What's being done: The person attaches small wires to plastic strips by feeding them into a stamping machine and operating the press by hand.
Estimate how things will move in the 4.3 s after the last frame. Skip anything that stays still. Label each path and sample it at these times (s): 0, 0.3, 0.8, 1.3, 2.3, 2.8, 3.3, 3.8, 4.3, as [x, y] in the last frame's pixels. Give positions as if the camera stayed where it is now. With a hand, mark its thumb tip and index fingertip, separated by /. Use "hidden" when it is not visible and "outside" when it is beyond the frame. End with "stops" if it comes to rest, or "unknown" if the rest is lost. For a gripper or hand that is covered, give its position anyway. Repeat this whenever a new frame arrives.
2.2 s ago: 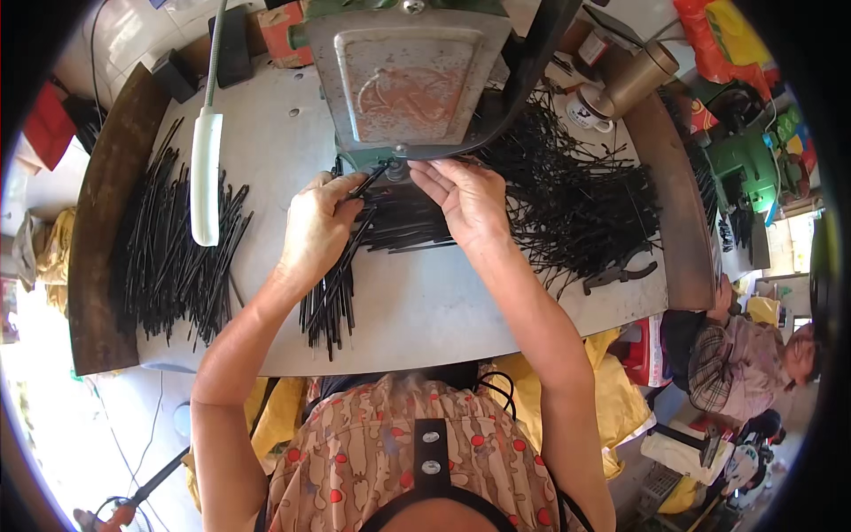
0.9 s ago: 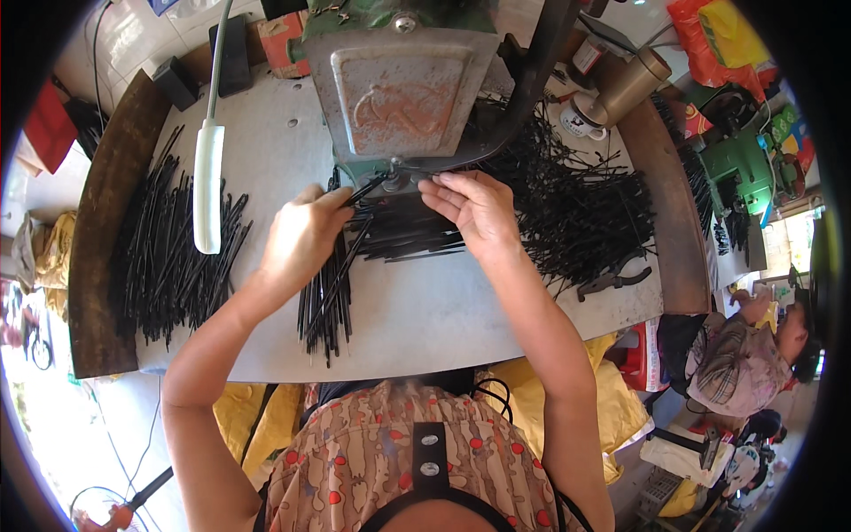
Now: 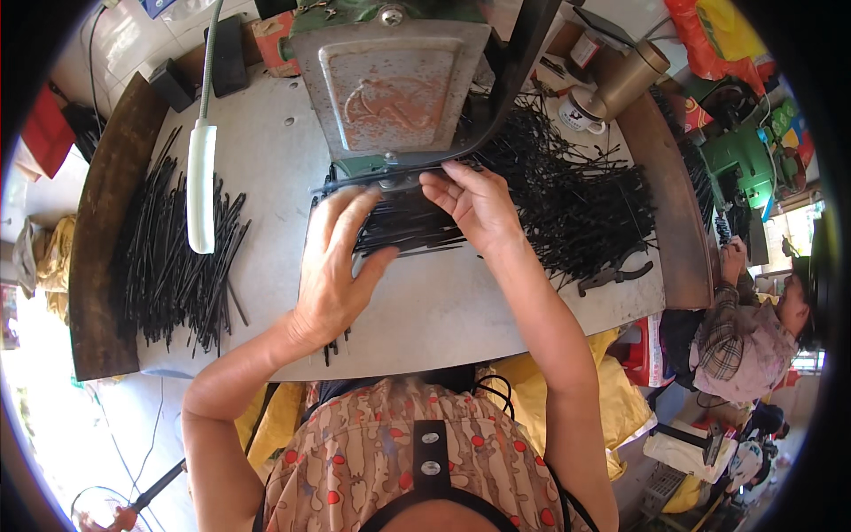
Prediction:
black ribbed strip: [379, 177] [373, 173] [371, 169] [356, 169] [328, 215] [305, 254] [338, 242] [345, 236] [348, 236]
black strip with link: [415, 172] [411, 168] [411, 167] hidden hidden hidden [354, 248] [361, 243] [362, 246]
thin black wire: hidden hidden hidden hidden hidden [406, 268] [456, 255] [465, 253] [457, 258]
left hand: [380, 239]/[370, 195] [358, 174]/[369, 189] [357, 166]/[368, 177] [344, 165]/[353, 170] [338, 171]/[345, 181] [342, 210]/[344, 192] [363, 212]/[367, 187] [370, 207]/[375, 183] [373, 212]/[373, 196]
right hand: [448, 164]/[437, 161] [448, 157]/[436, 154] [443, 157]/[431, 153] [474, 186]/[467, 190] [431, 194]/[440, 191] [373, 194]/[374, 195] [402, 181]/[402, 196] stops

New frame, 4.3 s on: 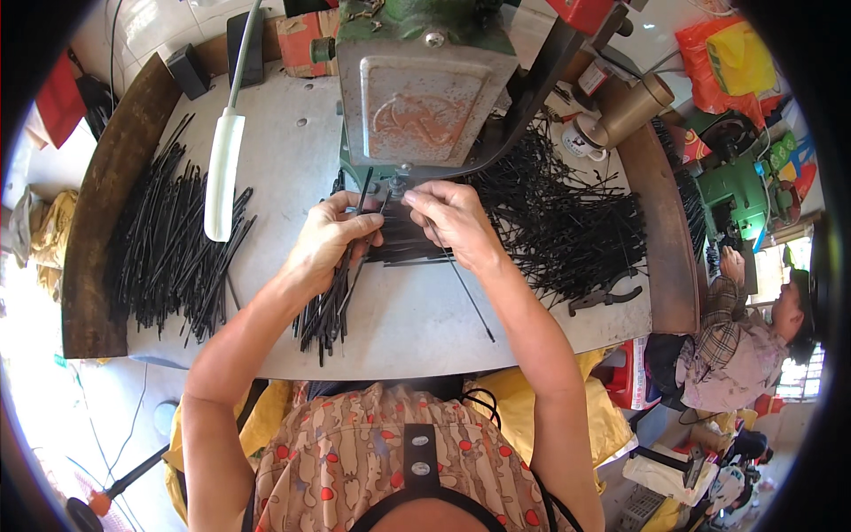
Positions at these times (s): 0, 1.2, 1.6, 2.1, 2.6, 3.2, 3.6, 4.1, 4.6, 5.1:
black ribbed strip: [352, 239] [356, 242] [289, 234] [253, 251] stops
black strip with link: [366, 250] [366, 259] [276, 265] hidden hidden hidden hidden hidden hidden hidden
thin black wire: [456, 270] [383, 273] [267, 276] hidden hidden hidden hidden hidden hidden hidden
black ribbed strip: hidden hidden hidden hidden [430, 250] [352, 200] [365, 194] [366, 193] [369, 192] [406, 223]
short black wire link: hidden hidden hidden hidden hidden [420, 208] [415, 207] [410, 193] [409, 190] [403, 195]
left hand: [379, 218]/[380, 202] [389, 199]/[373, 201] [319, 205]/[310, 192] [410, 276]/[416, 268] [412, 285]/[421, 269] [350, 204]/[354, 192] [366, 196]/[367, 185] [370, 194]/[372, 185] [373, 196]/[373, 185] [373, 244]/[360, 234]
right hand: [411, 195]/[408, 206] [403, 193]/[400, 206] [516, 196]/[509, 199] [508, 237]/[504, 230] [490, 226]/[488, 220] [432, 218]/[436, 219] [425, 216]/[425, 221] [419, 199]/[415, 208] [416, 197]/[412, 203] [411, 192]/[409, 208]

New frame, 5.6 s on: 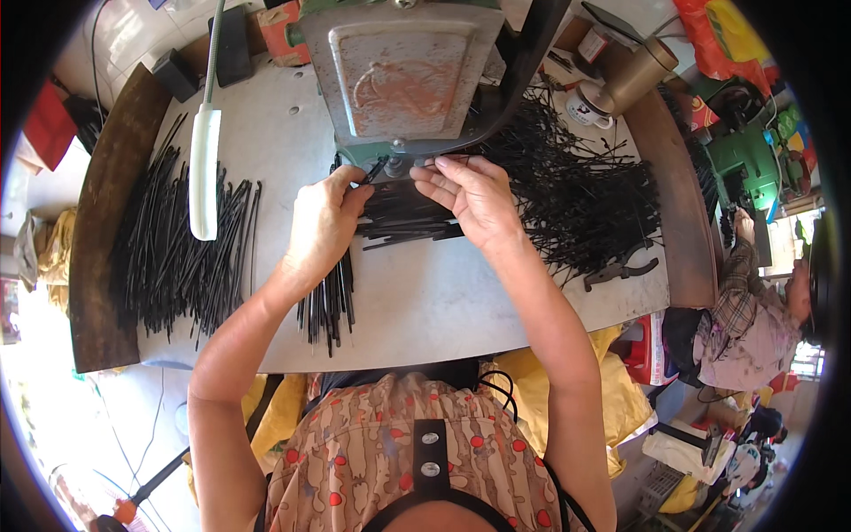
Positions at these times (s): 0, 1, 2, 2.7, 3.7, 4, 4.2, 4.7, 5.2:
black ribbed strip: [441, 162] [441, 156] [430, 145] hidden hidden hidden hidden hidden hidden
black ribbed strip: [359, 184] [366, 179] [344, 162] hidden hidden hidden hidden hidden hidden
left hand: [366, 191]/[360, 185] [369, 187]/[368, 165] [334, 175]/[343, 151] [313, 139]/[316, 115] [302, 131]/[305, 105] [304, 135]/[307, 107] [306, 135]/[308, 109] [310, 145]/[313, 119] [308, 148]/[314, 121]
right hand: [443, 159]/[433, 162] [436, 152]/[429, 146] [407, 143]/[410, 135] [394, 99]/[380, 102] [387, 137]/[384, 136] [392, 141]/[389, 143] [386, 138]/[384, 144] [382, 142]/[380, 150] [373, 139]/[371, 148]

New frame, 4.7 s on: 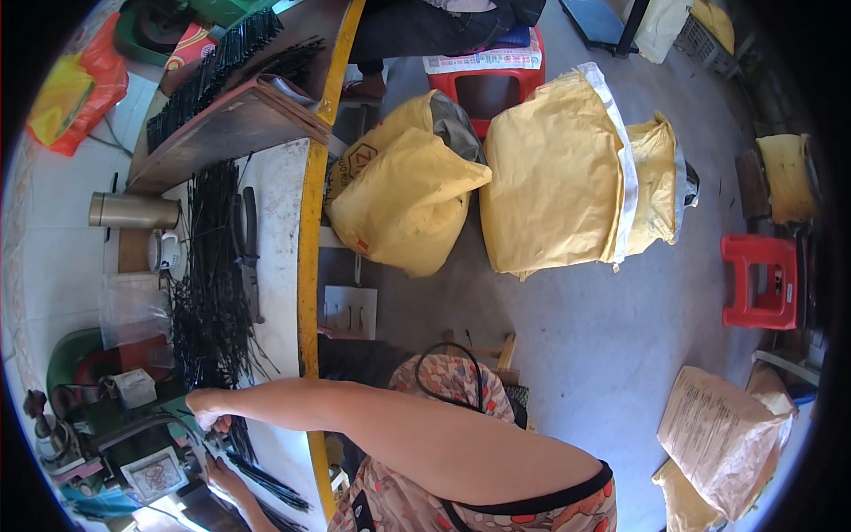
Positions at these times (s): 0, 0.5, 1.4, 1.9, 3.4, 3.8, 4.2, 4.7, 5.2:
black ribbed strip: hidden hidden hidden hidden [214, 424] [212, 419] [218, 419] [231, 440] [241, 456]
black ribbed strip: hidden hidden hidden hidden [225, 450] [228, 448] [233, 451] [238, 455] [256, 467]
left hand: [218, 460]/[206, 453] [221, 459]/[208, 451] [230, 454]/[218, 447] [230, 454]/[217, 446] [228, 452]/[214, 444] [231, 452]/[217, 443] [233, 453]/[225, 447] [239, 456]/[248, 455] [242, 459]/[252, 462]
right hand: [212, 426]/[217, 427] [211, 429]/[217, 430] [222, 429]/[224, 424] [224, 433]/[226, 427] [225, 439]/[227, 432] [227, 436]/[230, 430] [229, 433]/[235, 431] [225, 426]/[231, 423] [225, 450]/[232, 446]

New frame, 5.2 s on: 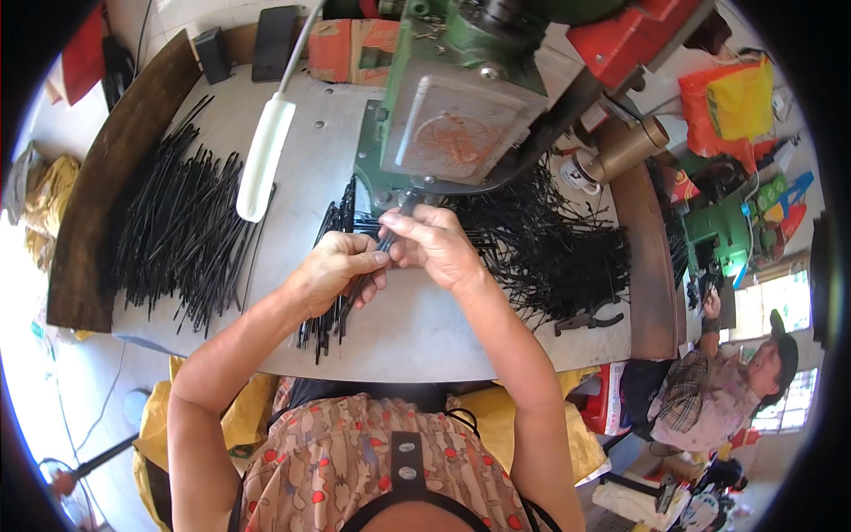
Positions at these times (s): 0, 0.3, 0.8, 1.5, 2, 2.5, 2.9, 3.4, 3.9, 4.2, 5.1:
black ribbed strip: [384, 243] [417, 218] [421, 191] [419, 189] [414, 191] [425, 194] [416, 219] [364, 261] [363, 260] [364, 260] [380, 259]
black ribbed strip: [367, 266] [392, 215] [387, 186] [383, 182] [380, 187] [389, 188] [397, 188] [357, 248] [358, 246] [360, 247] [370, 251]
thin black wire: hidden hidden hidden hidden hidden hidden hidden [542, 303] [478, 277] [462, 280] [449, 277]
left hand: [386, 249]/[381, 266] [396, 249]/[393, 222] [392, 178]/[395, 194] [387, 175]/[390, 190] [388, 180]/[391, 195] [389, 181]/[392, 193] [372, 182]/[377, 193] [386, 210]/[385, 212] [391, 219]/[396, 205] [389, 221]/[398, 197] [399, 221]/[399, 192]
right hand: [394, 218]/[389, 221] [447, 206]/[438, 206] [468, 191]/[456, 185] [465, 192]/[452, 194] [461, 190]/[451, 195] [464, 195]/[452, 195] [549, 260]/[547, 249] [553, 277]/[549, 269] [448, 228]/[446, 215] [422, 207]/[413, 211] [419, 202]/[410, 212]

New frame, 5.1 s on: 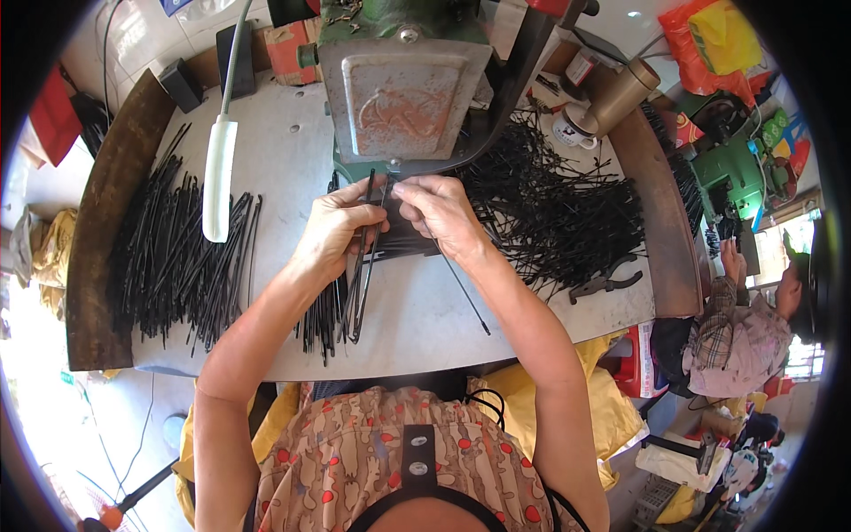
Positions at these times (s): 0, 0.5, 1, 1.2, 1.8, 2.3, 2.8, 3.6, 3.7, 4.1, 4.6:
black ribbed strip: [372, 253] [363, 254] [365, 257] [366, 257] [285, 263] hidden hidden hidden hidden hidden hidden
black ribbed strip: [360, 246] [347, 243] [348, 246] [349, 245] [292, 232] hidden hidden hidden hidden hidden hidden
thin black wire: [445, 259] [430, 280] [409, 271] [402, 272] [275, 275] hidden hidden hidden hidden hidden hidden
black ribbed strip: hidden hidden hidden hidden hidden hidden [408, 222] [367, 217] [369, 220] [359, 193] [360, 192]
short black wire link: hidden hidden hidden hidden hidden hidden [480, 183] [431, 191] [434, 180] [427, 179] [422, 179]
left hand: [382, 211]/[380, 181] [378, 211]/[364, 207] [381, 200]/[362, 194] [382, 197]/[364, 192] [324, 214]/[315, 201] [376, 238]/[386, 228] [387, 225]/[388, 218] [336, 225]/[337, 216] [345, 226]/[349, 223] [359, 201]/[362, 176] [369, 195]/[369, 184]
right hand: [400, 188]/[394, 199] [401, 200]/[397, 212] [392, 189]/[388, 203] [391, 188]/[388, 203] [512, 184]/[505, 187] [498, 207]/[494, 199] [487, 193]/[485, 186] [427, 197]/[424, 203] [429, 189]/[426, 194] [431, 173]/[427, 171] [433, 174]/[429, 174]

